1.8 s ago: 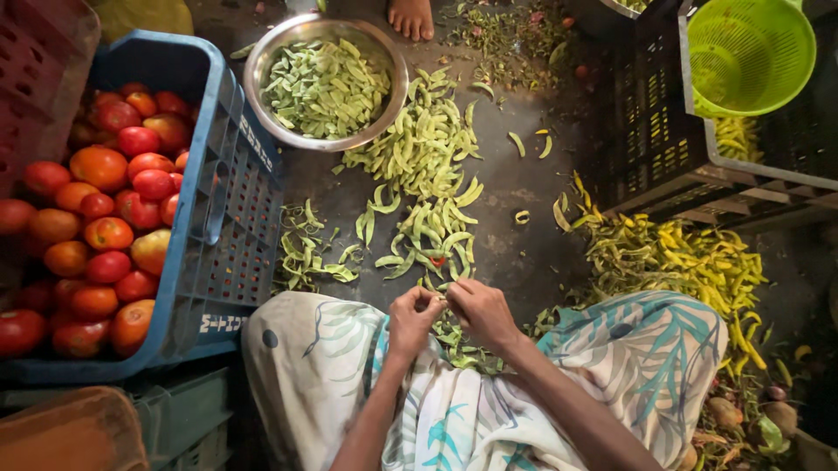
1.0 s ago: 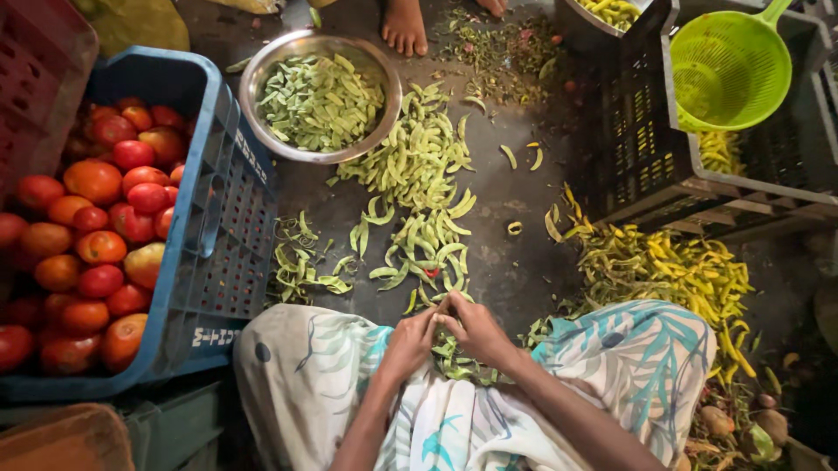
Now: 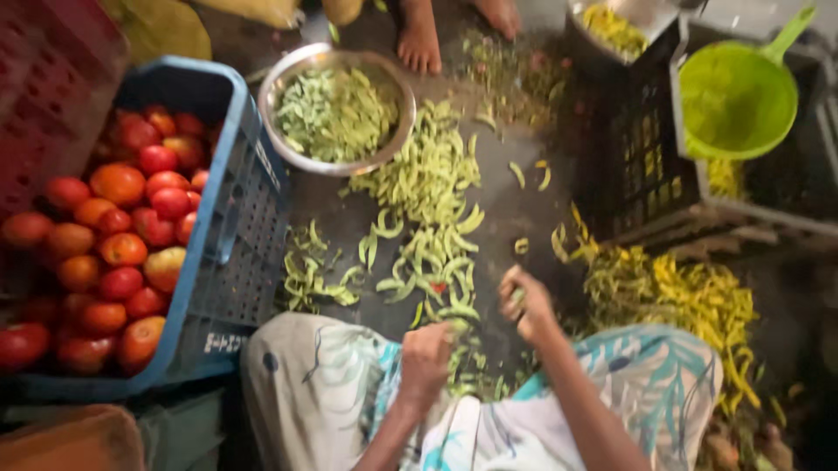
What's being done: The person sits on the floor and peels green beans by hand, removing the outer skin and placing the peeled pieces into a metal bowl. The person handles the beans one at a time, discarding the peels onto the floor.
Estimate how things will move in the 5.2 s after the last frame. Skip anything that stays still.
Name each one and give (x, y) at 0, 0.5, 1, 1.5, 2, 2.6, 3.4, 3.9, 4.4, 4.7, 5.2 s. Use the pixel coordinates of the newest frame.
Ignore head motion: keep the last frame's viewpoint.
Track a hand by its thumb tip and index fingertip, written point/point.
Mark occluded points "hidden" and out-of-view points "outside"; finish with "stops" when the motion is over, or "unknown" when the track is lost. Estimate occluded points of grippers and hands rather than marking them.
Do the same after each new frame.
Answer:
flat green bean pod: (517, 297) (440, 345) (440, 330) (441, 305) (441, 349) (495, 283) hidden hidden hidden hidden hidden
curved green bean pod: (458, 311) (458, 311) (458, 311) (458, 311) (458, 311) (458, 311) (458, 311) (458, 311) (458, 311) (444, 304) (430, 314)
left hand: (449, 335)/(453, 320) (432, 351)/(428, 352) (432, 332)/(436, 334) (430, 322)/(424, 293) (428, 351)/(429, 349) (432, 314)/(442, 319) (406, 309)/(408, 299) (405, 310)/(408, 300) (393, 298)/(399, 302) (396, 301)/(400, 301) (421, 318)/(423, 311)
right hand: (510, 271)/(503, 280) (447, 339)/(445, 338) (445, 332)/(445, 333) (456, 299)/(448, 303) (453, 352)/(443, 344) (496, 261)/(488, 270) unknown

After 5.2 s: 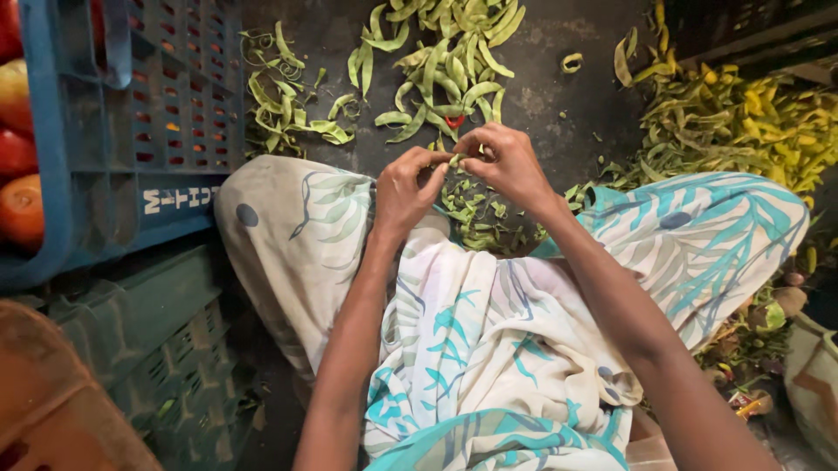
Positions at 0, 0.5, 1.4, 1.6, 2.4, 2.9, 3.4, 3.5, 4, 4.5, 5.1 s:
curved green bean pod: (456, 160) (447, 153) (461, 152) (458, 154) (462, 152) (462, 181) (434, 146) (423, 149) (463, 155) (461, 172) (441, 160)
left hand: (445, 164)/(447, 156) (438, 163)/(435, 160) (462, 165)/(462, 154) (459, 173)/(456, 170) (450, 171)/(449, 133) (461, 187)/(465, 191) (425, 153)/(428, 123) (424, 153)/(417, 117) (454, 165)/(459, 144) (456, 180)/(446, 179) (430, 168)/(437, 173)
right hand: (465, 164)/(462, 148) (456, 163)/(453, 153) (475, 150)/(468, 138) (475, 166)/(464, 152) (485, 143)/(475, 131) (471, 191)/(471, 190) (497, 113)/(498, 113) (483, 145)/(497, 131) (474, 156)/(471, 157) (463, 177)/(457, 164) (457, 169)/(456, 158)

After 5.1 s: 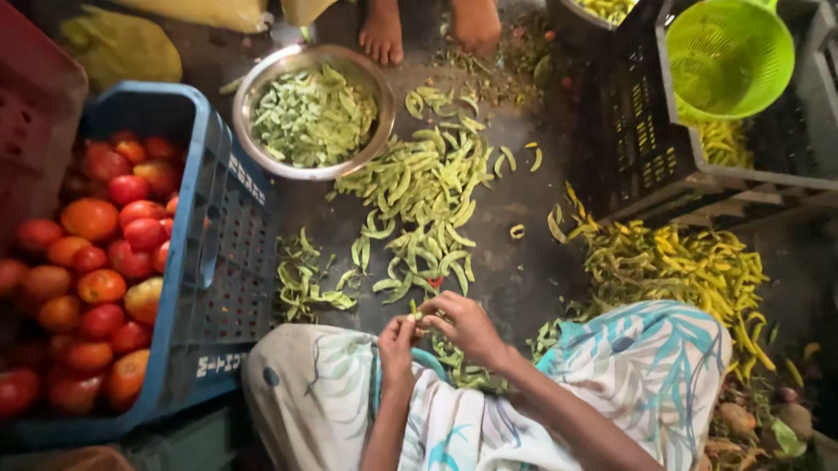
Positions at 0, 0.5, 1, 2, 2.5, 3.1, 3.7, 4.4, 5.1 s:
curved green bean pod: (416, 317) (424, 316) (412, 319) (459, 298) hidden hidden hidden hidden hidden
pale green bean pod: hidden hidden hidden hidden (423, 318) (437, 317) (434, 303) (432, 305) (429, 316)
left hand: (411, 323)/(418, 327) (424, 324)/(426, 318) (404, 322)/(417, 319) (400, 317)/(391, 296) (407, 310)/(408, 305) (430, 321)/(434, 316) (419, 313)/(426, 308) (420, 311)/(416, 292) (406, 309)/(408, 305)
right hand: (427, 324)/(425, 315) (430, 330)/(423, 333) (421, 340)/(419, 337) (454, 303)/(456, 295) (454, 314)/(451, 302) (449, 310)/(444, 303) (444, 307)/(435, 289) (442, 308)/(441, 301) (440, 322)/(428, 309)

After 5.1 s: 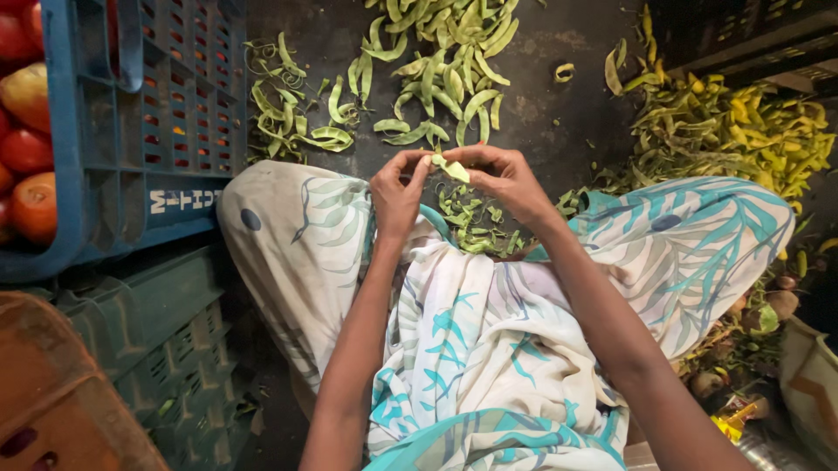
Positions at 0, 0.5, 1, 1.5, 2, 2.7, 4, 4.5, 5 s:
pale green bean pod: (452, 169) (457, 172) (468, 182) (460, 194) (512, 163) (463, 182) (409, 180) (455, 180) (461, 205)
left hand: (424, 156)/(428, 151) (442, 177)/(448, 164) (455, 184)/(456, 176) (462, 202)/(450, 201) (446, 188)/(446, 194) (456, 198)/(459, 191) (393, 160)/(410, 153) (442, 182)/(435, 136) (456, 216)/(457, 218)
right hand: (464, 176)/(452, 160) (461, 182)/(466, 175) (476, 190)/(480, 183) (468, 206)/(466, 195) (536, 143)/(534, 147) (468, 202)/(464, 175) (461, 178)/(448, 192) (478, 202)/(478, 171) (469, 222)/(460, 219)

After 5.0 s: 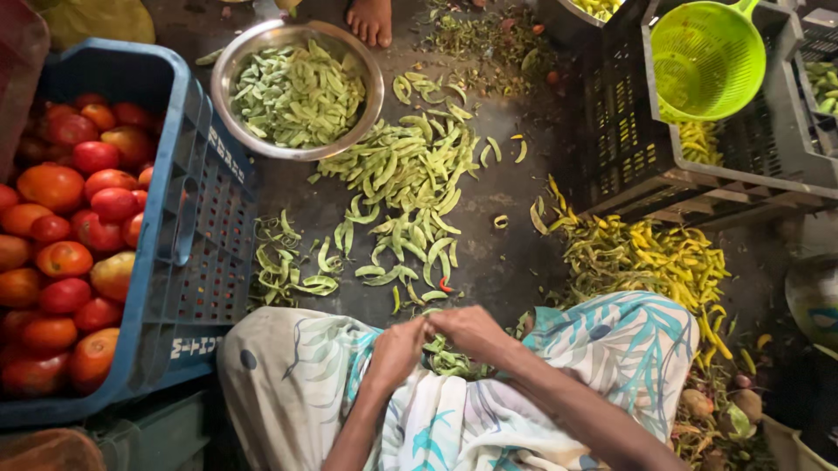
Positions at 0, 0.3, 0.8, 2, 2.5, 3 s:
pale green bean pod: (428, 317) (474, 255) (419, 302) (410, 291) (405, 291) (428, 282)
left hand: (425, 327)/(428, 329) (381, 294)/(393, 286) (418, 308)/(420, 303) (392, 295)/(395, 286) (405, 304)/(401, 304) (348, 283)/(355, 272)
right hand: (436, 331)/(429, 329) (475, 239)/(465, 248) (426, 301)/(423, 292) (422, 298)/(426, 284) (427, 299)/(408, 286) (430, 281)/(423, 276)

